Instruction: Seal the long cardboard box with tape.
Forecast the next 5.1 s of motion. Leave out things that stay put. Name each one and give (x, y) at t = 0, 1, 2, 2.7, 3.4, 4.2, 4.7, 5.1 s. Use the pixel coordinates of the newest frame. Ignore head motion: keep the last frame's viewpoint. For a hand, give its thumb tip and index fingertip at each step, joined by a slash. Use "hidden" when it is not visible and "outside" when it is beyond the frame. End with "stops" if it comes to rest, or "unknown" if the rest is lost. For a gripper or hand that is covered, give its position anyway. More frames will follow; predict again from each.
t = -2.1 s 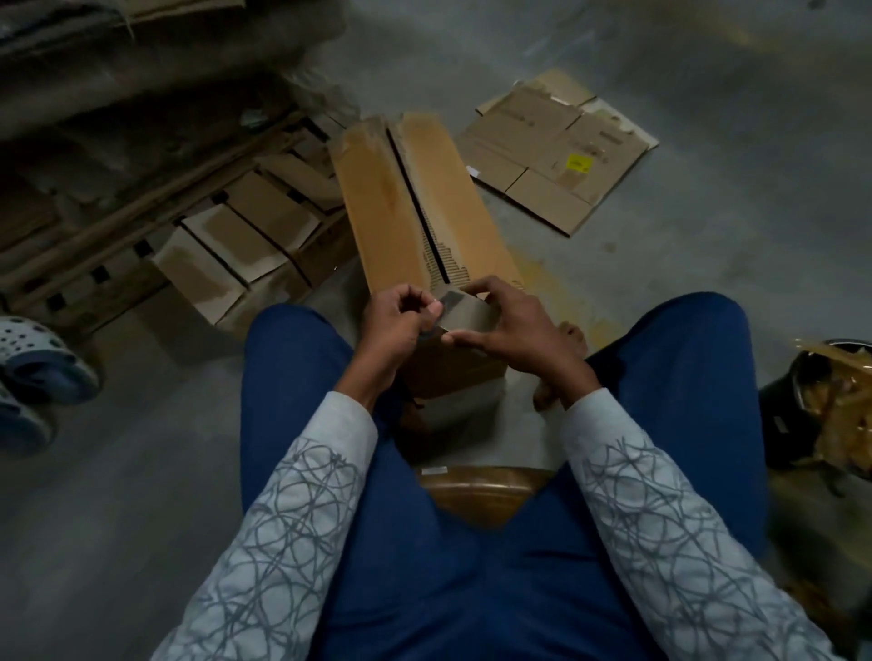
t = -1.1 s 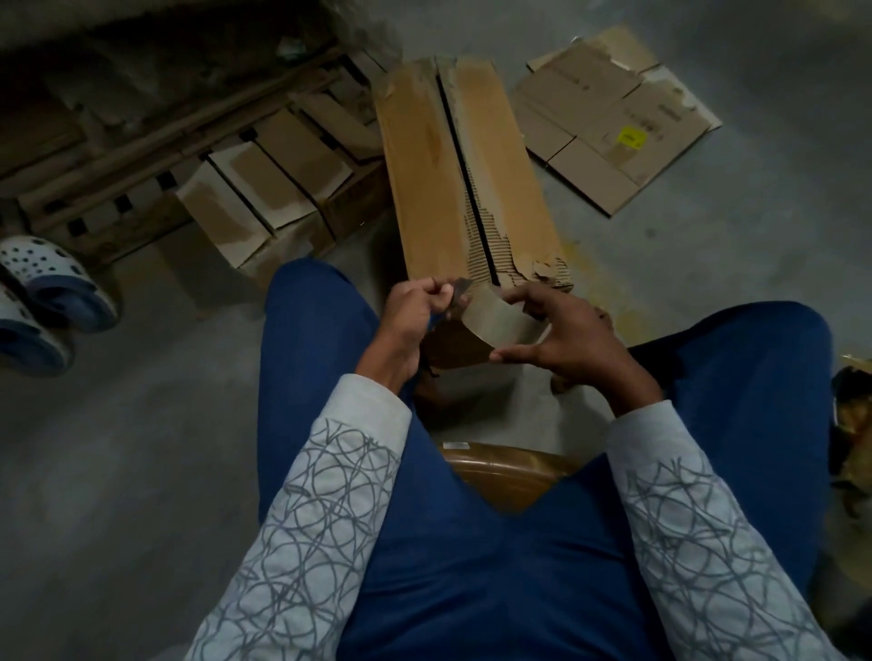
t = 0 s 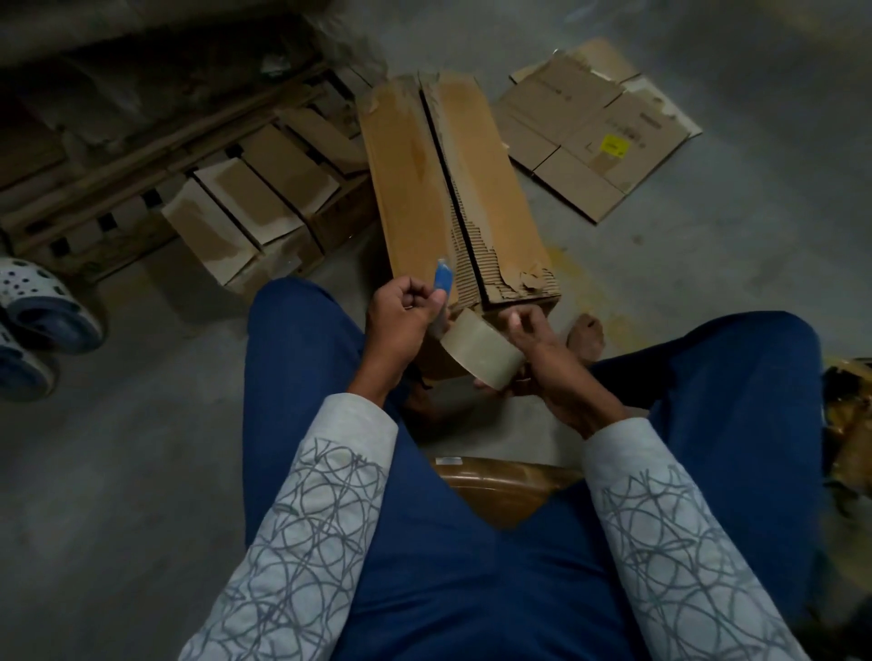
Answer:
roll of clear tape: (482, 348) (499, 348) (472, 193) (445, 122) (414, 108) (413, 115) (416, 111) (426, 133)
blue-handled cutter blade: (441, 289) (467, 296) (472, 136) (430, 60) (417, 65) (419, 80) hidden hidden
left hand: (438, 295)/(437, 297) (467, 299)/(462, 298) (451, 150)/(454, 143) (417, 67)/(418, 59) (404, 72)/(403, 65) (403, 91)/(406, 78) (411, 79)/(415, 85) (414, 78)/(413, 89)
right hand: (504, 314)/(493, 324) (479, 362)/(508, 325) (454, 203)/(464, 149) (429, 117)/(440, 87) (402, 107)/(414, 95) (404, 109)/(417, 107) (407, 109)/(421, 103) (414, 124)/(425, 95)

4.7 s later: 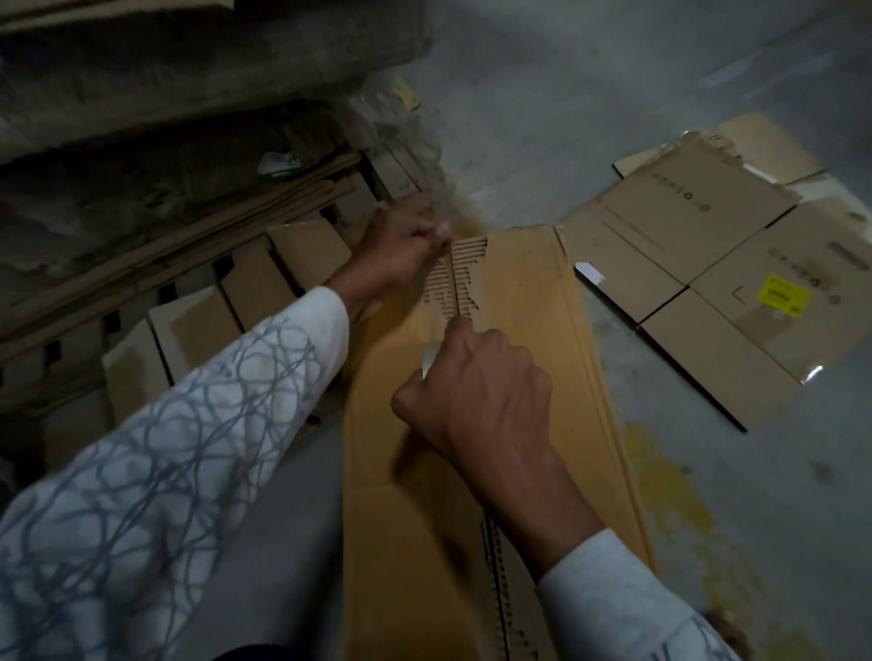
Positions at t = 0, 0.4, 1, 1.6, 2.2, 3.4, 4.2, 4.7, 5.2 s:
roll of clear tape: (436, 364) (420, 472) outside outside hidden hidden hidden hidden hidden
left hand: (450, 238)/(458, 243) (455, 245)/(453, 252) (459, 260)/(455, 268) (492, 435)/(467, 352) outside/(467, 610) outside outside outside outside
right hand: (417, 360)/(449, 346) (422, 421)/(457, 338) outside/(505, 606) outside/(498, 603) outside outside outside outside outside

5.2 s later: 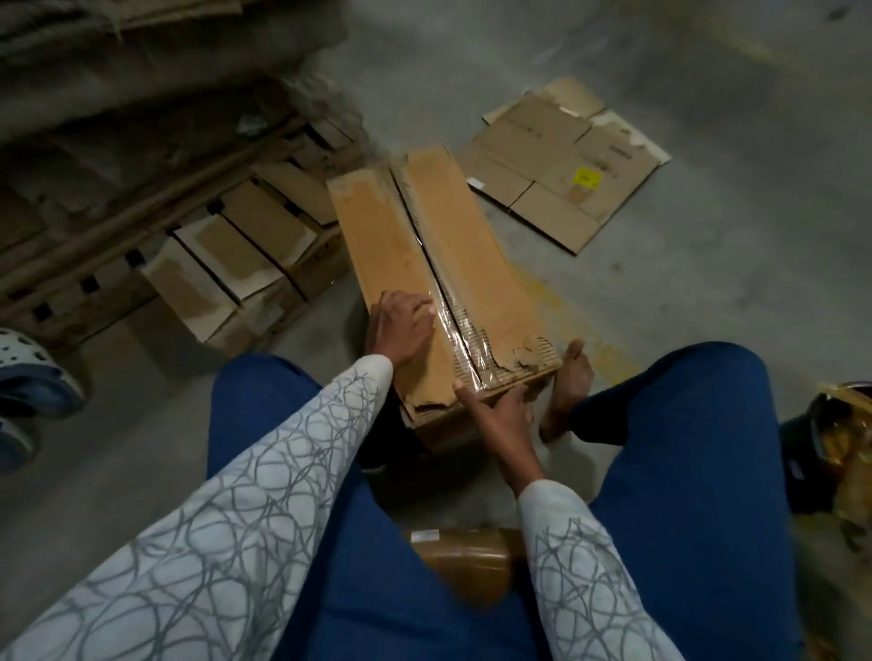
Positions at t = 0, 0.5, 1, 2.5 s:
long brown cardboard box: (439, 284) (440, 296) (458, 262) (483, 320)
roll of clear tape: (543, 400) (584, 355) (622, 312) (646, 274)
left hand: (429, 309)/(428, 305) (408, 212)/(377, 176) (355, 215)/(317, 206) (326, 357)/(318, 362)
right hand: (452, 380)/(521, 382) (453, 375)/(531, 376) (542, 258)/(593, 275) (390, 393)/(390, 370)

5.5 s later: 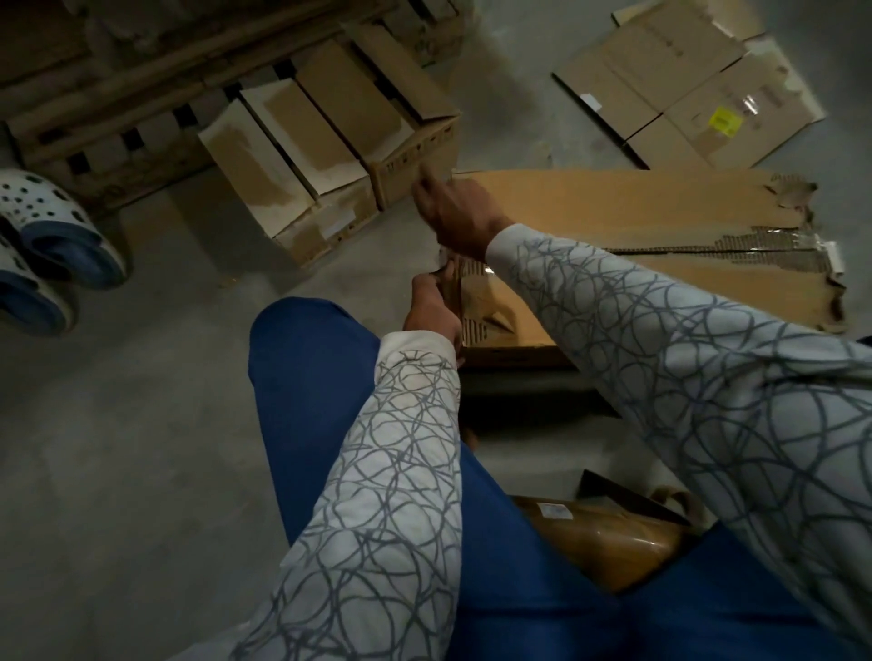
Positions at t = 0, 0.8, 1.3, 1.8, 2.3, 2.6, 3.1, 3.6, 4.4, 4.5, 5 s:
long brown cardboard box: (640, 259) (640, 259) (640, 259) (640, 259) (640, 259) (640, 259) (640, 266) (610, 259) (759, 264) stops
roll of clear tape: (830, 258) (830, 258) (830, 258) (830, 258) (830, 258) (830, 258) (830, 258) (830, 258) (799, 276) (807, 272) (821, 263)
blue-handled cutter blade: (431, 180) (754, 301) (836, 309) (807, 295) (794, 297) (786, 302) (819, 308) (838, 321) (819, 313) (822, 308) (813, 288)
left hand: (448, 317)/(437, 282) (583, 293)/(596, 279) (696, 353)/(715, 346) (661, 330)/(666, 308) (660, 334)/(674, 330) (655, 335)/(639, 295) (598, 360)/(639, 313) (580, 347)/(590, 317) (796, 262)/(779, 258) (802, 257)/(790, 256) (806, 245)/(811, 239)
right hand: (439, 214)/(421, 185) (746, 303)/(750, 319) (825, 311)/(832, 327) (796, 299)/(801, 311) (785, 302)/(788, 314) (780, 305)/(780, 316) (818, 312)/(817, 314) (840, 333)/(834, 335) (820, 300)/(806, 303) (823, 295)/(810, 297) (810, 295)/(809, 289)

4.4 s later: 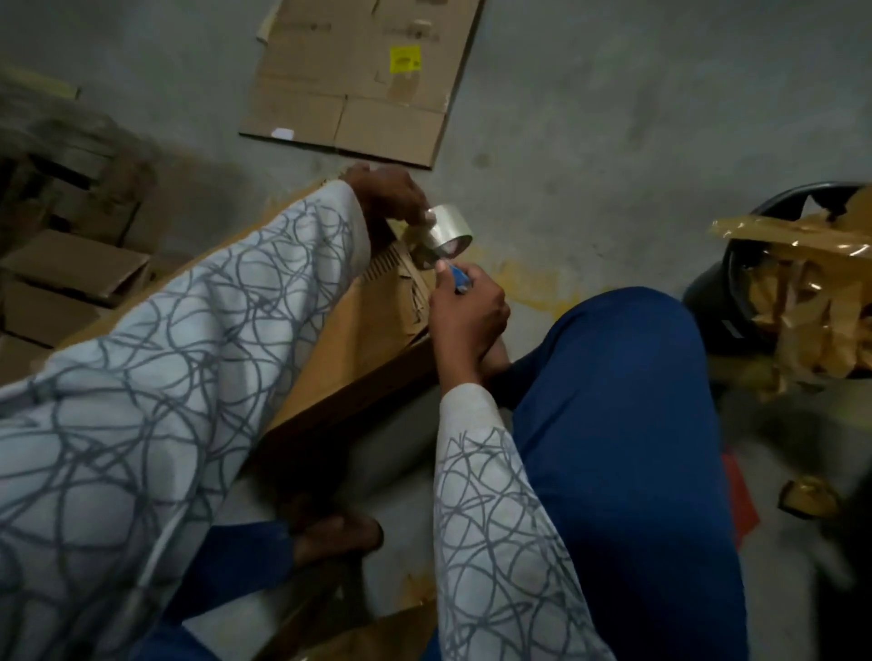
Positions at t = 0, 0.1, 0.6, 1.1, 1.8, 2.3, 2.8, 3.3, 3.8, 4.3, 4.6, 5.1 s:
roll of clear tape: (444, 233) (446, 225) (450, 208) (452, 196) (457, 176) (463, 144) (405, 228) (284, 587) (228, 619) (270, 547) (374, 548) (416, 392)
blue-handled cutter blade: (456, 275) (454, 271) (437, 255) (463, 202) (449, 198) (459, 167) (455, 202) (340, 417) (271, 345) stops
left hand: (431, 223)/(426, 222) (431, 214)/(431, 213) (425, 202)/(434, 187) (427, 194)/(439, 184) (424, 227)/(425, 204) (436, 199)/(430, 177) (384, 232)/(366, 213) (285, 532)/(282, 509) (245, 554)/(240, 549) (280, 453)/(264, 445) (292, 302)/(289, 291) (336, 173)/(340, 169)
right hand: (449, 263)/(448, 267) (446, 257)/(446, 261) (441, 261)/(444, 250) (456, 212)/(454, 206) (445, 201)/(445, 193) (456, 169)/(454, 163) (434, 213)/(426, 217) (305, 455)/(311, 457) (268, 427)/(308, 387) (254, 499)/(284, 432) (330, 438)/(357, 435) (413, 327)/(410, 351)

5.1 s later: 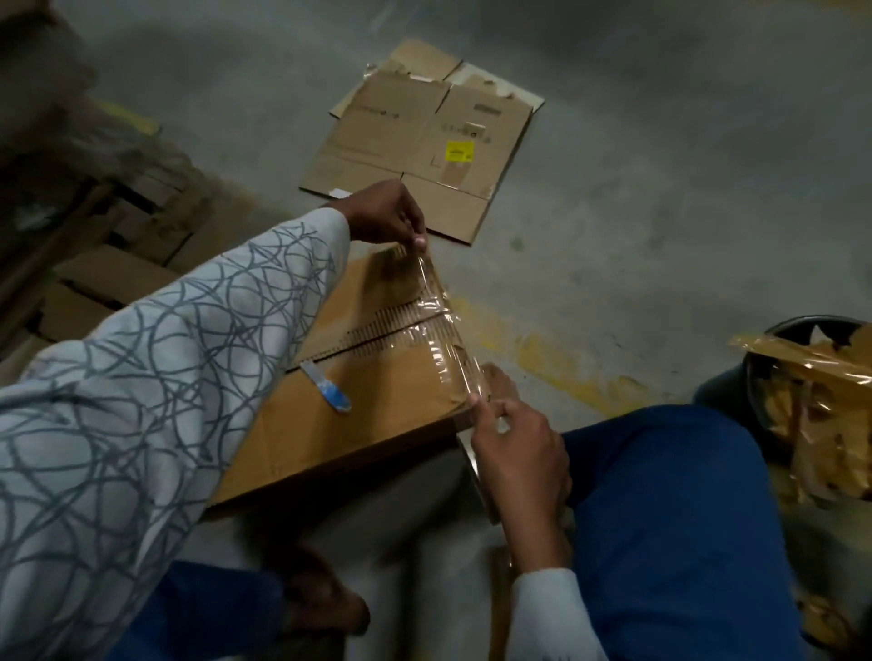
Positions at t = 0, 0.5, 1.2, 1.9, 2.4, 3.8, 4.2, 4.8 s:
roll of clear tape: (484, 457) (483, 392) (480, 386) (485, 446) (481, 450) hidden hidden (499, 485)
blue-handled cutter blade: (326, 387) (326, 387) (326, 387) (326, 387) (326, 387) (347, 400) (362, 409) (457, 383)
left hand: (418, 247)/(420, 244) (421, 230)/(421, 224) (399, 218)/(407, 210) (446, 260)/(435, 240) (482, 345)/(471, 310) unknown
right hand: (479, 394)/(471, 415) (475, 338)/(497, 355) (473, 343)/(487, 358) (482, 397)/(503, 394) (501, 403)/(504, 384) (353, 422)/(373, 402) (379, 423)/(394, 393) (473, 388)/(473, 386)

